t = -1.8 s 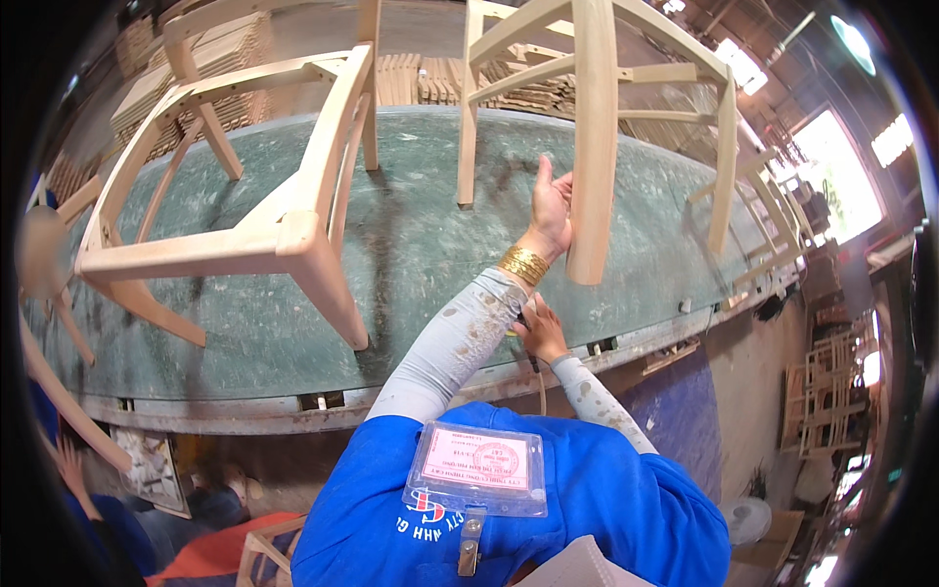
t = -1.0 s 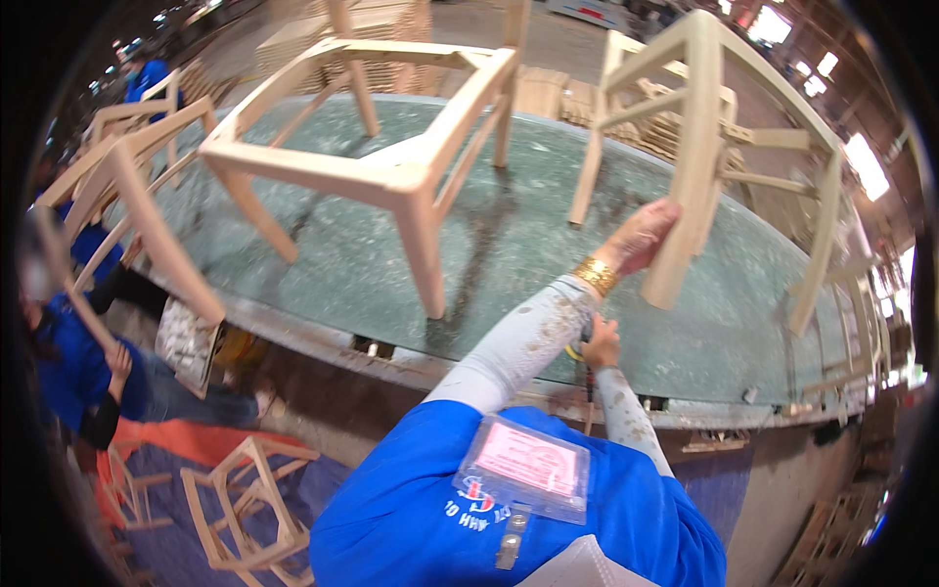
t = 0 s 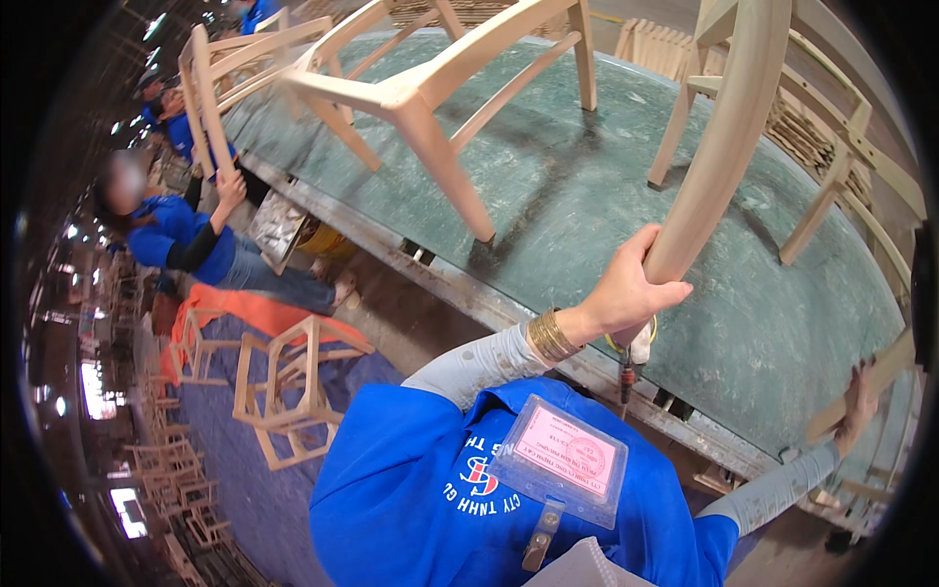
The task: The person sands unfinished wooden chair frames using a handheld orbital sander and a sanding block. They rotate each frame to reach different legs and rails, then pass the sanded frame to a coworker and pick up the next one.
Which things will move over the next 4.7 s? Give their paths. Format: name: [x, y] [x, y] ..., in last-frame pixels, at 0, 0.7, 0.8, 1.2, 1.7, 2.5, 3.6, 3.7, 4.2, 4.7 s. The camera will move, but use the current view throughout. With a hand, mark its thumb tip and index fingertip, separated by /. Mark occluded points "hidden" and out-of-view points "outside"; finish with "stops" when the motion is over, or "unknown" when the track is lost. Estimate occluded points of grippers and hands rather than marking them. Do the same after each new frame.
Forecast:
unfinished wooden chair frame: [778, 125] [865, 267] [860, 274] [726, 258] stops
unfinished wooden chair frame: [433, 73] [433, 73] [433, 73] [433, 73] [446, 61] [443, 28] [464, 9] [462, 10] [448, 17] [444, 24]
left hand: [690, 285]/[679, 241] [738, 352]/[734, 317] [735, 355]/[735, 317] [520, 246]/[503, 242] [493, 195]/[474, 192] [368, 158]/[356, 142] [333, 111]/[354, 85] [333, 114]/[356, 89] [374, 128]/[333, 109] [317, 115]/[295, 99]
right hand: [869, 370]/[872, 357] [844, 410]/[845, 412] [840, 407]/[840, 410] [757, 423]/[758, 417] [617, 103]/[610, 111] [520, 13]/[502, 11] outside outside outside outside

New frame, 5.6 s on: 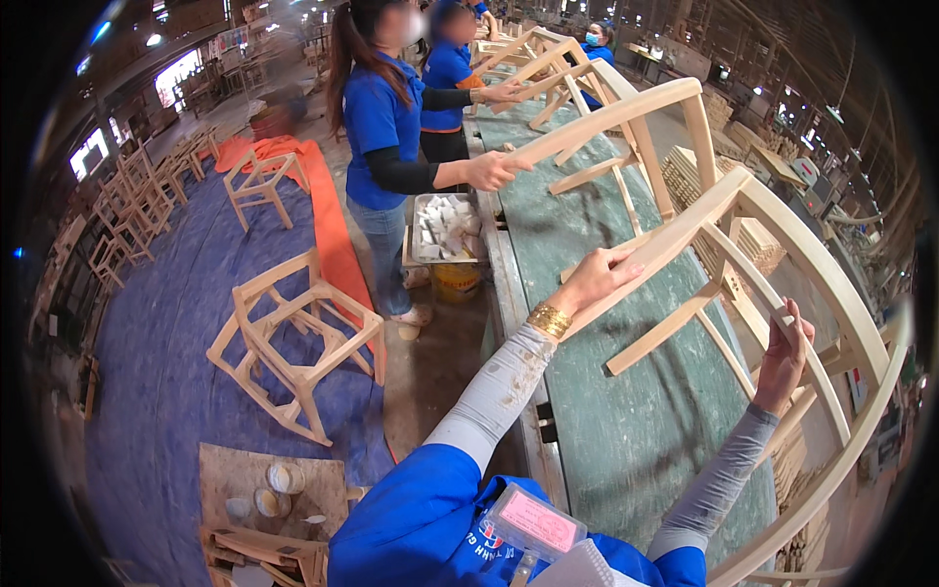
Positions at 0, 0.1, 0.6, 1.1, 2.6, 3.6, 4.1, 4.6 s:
unfinished wooden chair frame: [756, 308] [749, 297] [729, 289] [740, 281] [772, 392] [764, 382] [772, 401] [784, 413]
left hand: [639, 269]/[639, 252] [627, 259]/[629, 247] [577, 247]/[588, 267] [592, 260]/[593, 275] [639, 373]/[621, 374] [656, 381]/[635, 377] [653, 388]/[640, 378] [650, 424]/[643, 396]
right hand: [799, 323]/[794, 317] [793, 309]/[789, 304] [768, 284]/[764, 283] [772, 289]/[769, 286] [613, 586]/[617, 576] outside outside [733, 564]/[748, 564]

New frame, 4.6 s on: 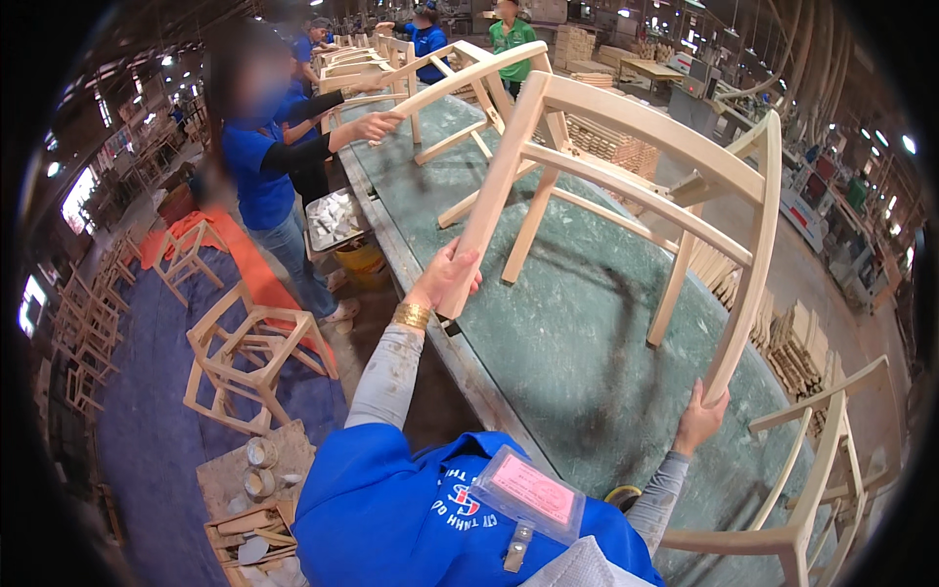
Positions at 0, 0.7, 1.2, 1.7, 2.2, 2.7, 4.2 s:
unfinished wooden chair frame: [624, 198] [633, 199] [627, 201] [707, 218] [729, 248] [634, 244] [369, 151]
left hand: [477, 250]/[479, 242] [483, 253]/[527, 271] [510, 264]/[528, 276] [465, 260]/[499, 284] [432, 322]/[476, 313] [505, 387]/[507, 328] [246, 289]/[259, 274]
right hand: [699, 382]/[722, 379] [727, 346]/[741, 342] [733, 336]/[747, 333] [735, 367]/[745, 368] [724, 384]/[740, 389] [741, 368]/[752, 355] [341, 238]/[341, 235]

